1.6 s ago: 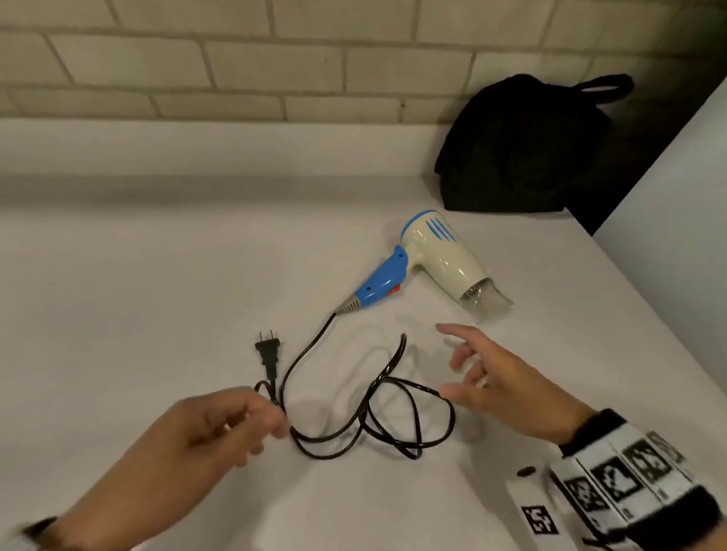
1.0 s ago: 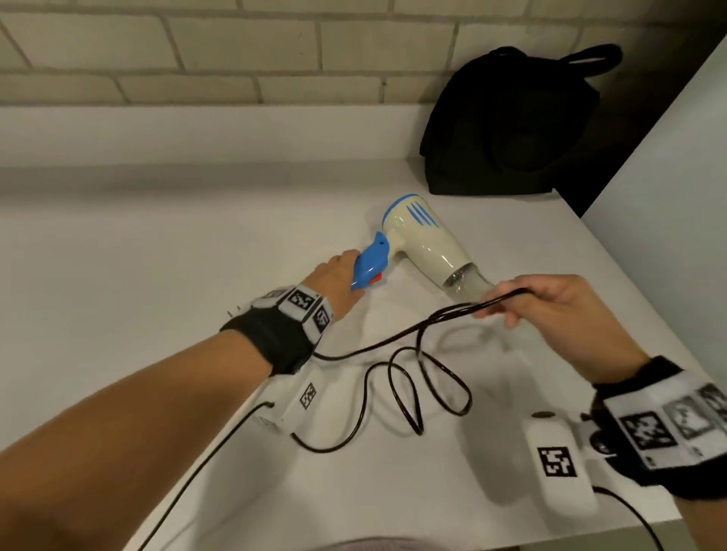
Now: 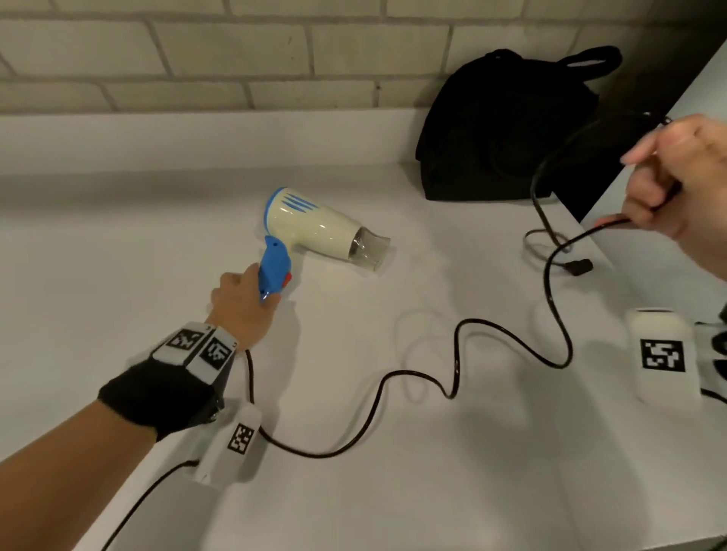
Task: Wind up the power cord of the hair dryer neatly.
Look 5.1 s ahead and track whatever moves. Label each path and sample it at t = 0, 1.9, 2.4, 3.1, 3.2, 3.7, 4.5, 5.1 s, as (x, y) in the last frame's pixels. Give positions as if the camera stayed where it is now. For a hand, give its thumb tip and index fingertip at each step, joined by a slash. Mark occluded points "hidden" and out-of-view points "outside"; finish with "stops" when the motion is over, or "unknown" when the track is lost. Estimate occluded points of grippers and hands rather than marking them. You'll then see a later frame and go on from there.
white and blue hair dryer: (308, 229) (283, 239) stops
black power cord with plug: (488, 326) (452, 385) (362, 312) (426, 341) (432, 339) (428, 348) (434, 311) (443, 278)
left hand: (277, 292)/(259, 268) (294, 346)/(305, 325) (293, 261)/(320, 235) (361, 336)/(408, 326) (377, 343)/(438, 338) (385, 341)/(447, 348) (413, 337)/(423, 360) (387, 290)/(406, 295)
right hand: (664, 114)/(626, 155) (435, 303)/(449, 298) (471, 306)/(477, 313) (533, 281)/(500, 240) (489, 286)/(433, 232) (529, 455)/(444, 421) (405, 351)/(404, 250) (376, 366)/(388, 394)

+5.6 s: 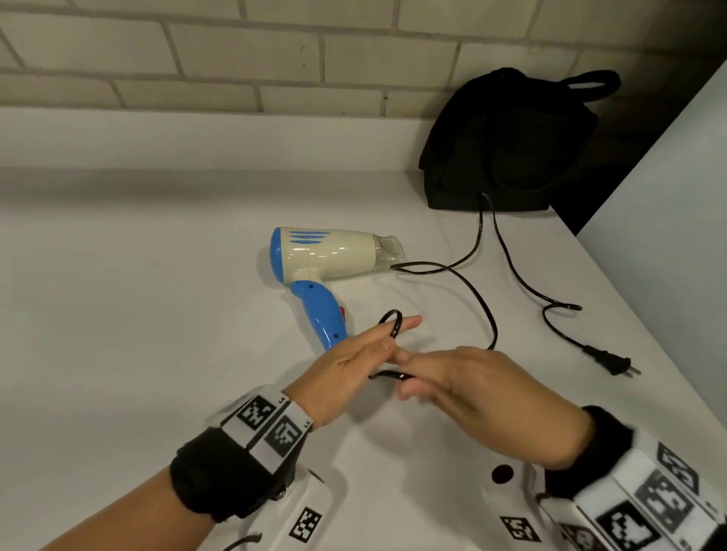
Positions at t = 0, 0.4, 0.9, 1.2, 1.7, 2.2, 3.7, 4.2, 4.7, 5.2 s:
black power cord with plug: (471, 301) (459, 309) (461, 305) (438, 288) (439, 281) (424, 307) (416, 358) (390, 322) (384, 323) (380, 330)
left hand: (399, 328)/(431, 313) (395, 302)/(420, 276) (396, 337)/(395, 375) (394, 324)/(379, 368) (400, 302)/(374, 359) (410, 292)/(411, 360) (397, 310)/(378, 353) (346, 281)/(333, 323) stops
right hand: (398, 388)/(393, 390) (396, 429)/(398, 429) (442, 333)/(430, 328) (425, 287)/(417, 292) (411, 289)/(406, 302) (372, 401)/(385, 416) (412, 309)/(412, 348) (412, 334)/(397, 333) (398, 352)/(383, 319) (381, 324)/(378, 348)

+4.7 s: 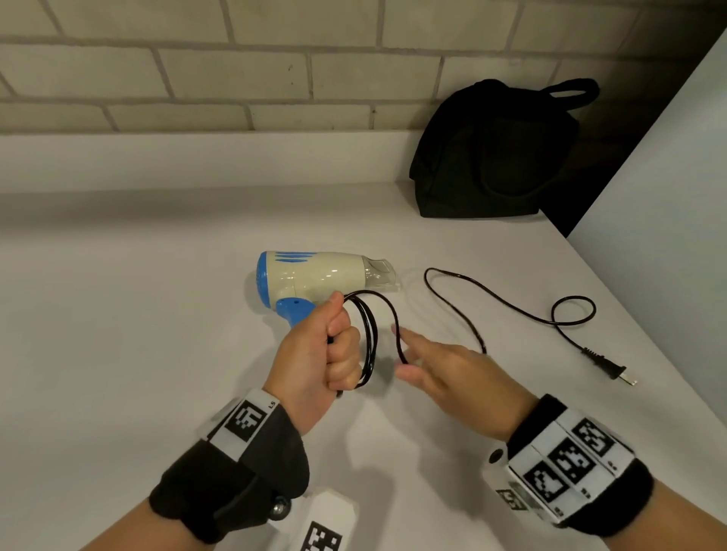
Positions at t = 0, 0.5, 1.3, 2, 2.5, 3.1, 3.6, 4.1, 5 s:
black power cord with plug: (381, 335) (377, 342) (408, 352) (388, 388) (374, 363) (366, 360) (389, 318) (393, 378) (346, 328)
left hand: (338, 289)/(329, 334) (343, 291)/(331, 334) (413, 330)/(409, 373) (398, 305)/(380, 380) (366, 299)/(340, 344) (356, 299)/(319, 344) (406, 286)/(396, 342) (407, 339)/(379, 399) (313, 268)/(304, 321)
right hand: (396, 363)/(380, 330) (378, 336)/(375, 361) (396, 413)/(404, 395) (377, 336)/(389, 355) (373, 351)/(381, 357) (394, 360)/(388, 337) (377, 394)/(398, 419) (384, 388)/(398, 335) (429, 320)/(420, 321)

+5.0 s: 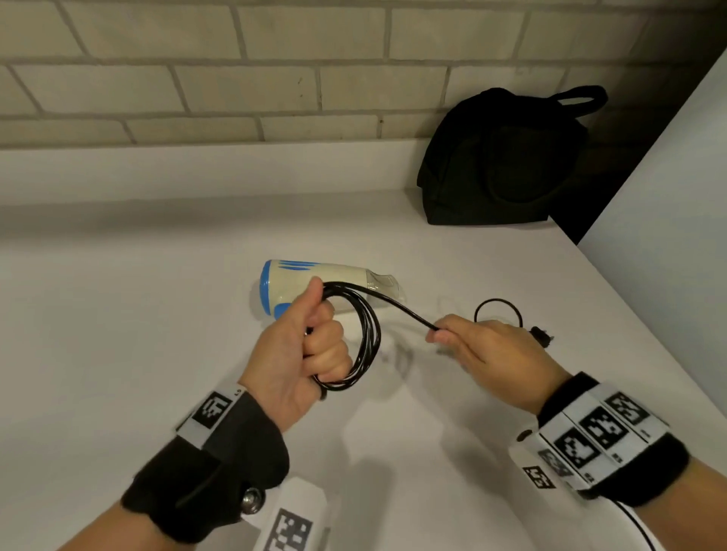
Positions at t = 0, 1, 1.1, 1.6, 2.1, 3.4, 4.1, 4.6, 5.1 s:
black power cord with plug: (350, 335) (404, 388) (401, 373) (386, 407) (384, 378) (399, 383) (398, 376) (410, 389) (414, 382)
left hand: (317, 276)/(308, 328) (430, 356)/(397, 395) (444, 410)/(408, 395) (396, 351)/(336, 396) (373, 334)/(382, 365) (395, 343)/(390, 374) (388, 332)/(386, 368) (398, 341)/(396, 377) (399, 333)/(405, 365)
right hand: (434, 328)/(425, 328) (400, 428)/(433, 394) (404, 417)/(427, 377) (387, 406)/(378, 385) (398, 339)/(385, 359) (445, 308)/(428, 318) (414, 353)/(392, 356) (405, 366)/(384, 382) (412, 344)/(397, 338)

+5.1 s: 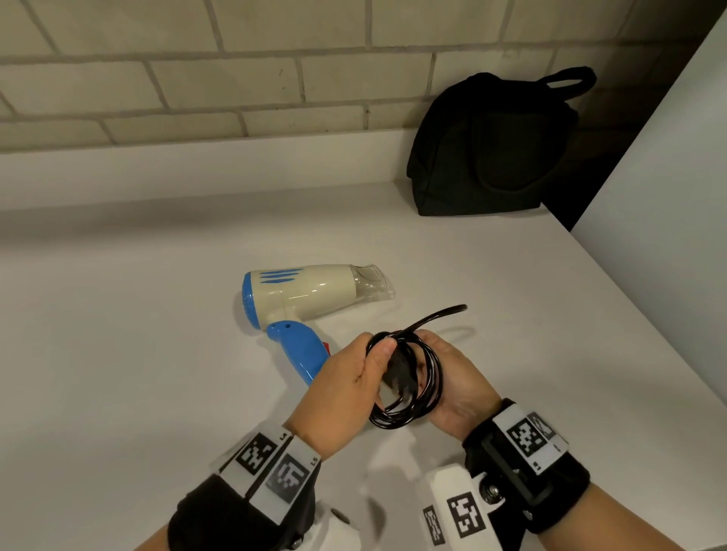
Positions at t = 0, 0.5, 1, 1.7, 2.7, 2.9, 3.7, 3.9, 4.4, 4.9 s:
black power cord with plug: (404, 377) (403, 381) (399, 360) (381, 347) (380, 308) (391, 319) (378, 312) (378, 317) (353, 324) (367, 333)
left hand: (386, 329)/(393, 361) (392, 331)/(395, 361) (384, 316)/(398, 334) (379, 314)/(387, 328) (354, 270)/(371, 294) (359, 286)/(372, 295) (357, 286)/(372, 291) (366, 295)/(376, 301) (352, 289)/(360, 285) (367, 306)/(350, 294)
right hand: (401, 339)/(387, 333) (392, 379)/(376, 378) (414, 456)/(403, 362) (405, 399)/(405, 438) (370, 324)/(365, 321) (385, 311)/(368, 310) (363, 347)/(372, 301) (367, 332)/(368, 307) (390, 333)/(367, 315) (370, 294)/(385, 267)

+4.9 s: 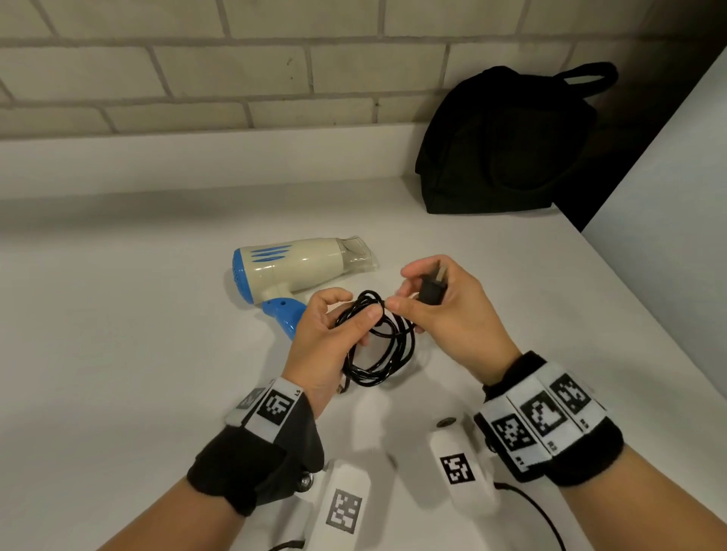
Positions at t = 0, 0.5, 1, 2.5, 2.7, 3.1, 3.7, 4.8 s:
black power cord with plug: (378, 337) (387, 342) (394, 368) (379, 334) (377, 336) (375, 328) (377, 332) (390, 371)
left hand: (378, 309)/(360, 296) (366, 301)/(388, 286) (399, 338)/(412, 324) (381, 309)/(374, 291) (381, 315)/(372, 294) (375, 294)/(378, 318) (378, 318)/(377, 319) (398, 324)/(389, 371)
right hand: (382, 297)/(398, 269) (371, 284)/(387, 249) (416, 227)/(445, 176) (381, 350)/(388, 344) (376, 349)/(384, 341) (384, 351)/(398, 333) (380, 360)/(396, 333) (398, 352)/(387, 323)

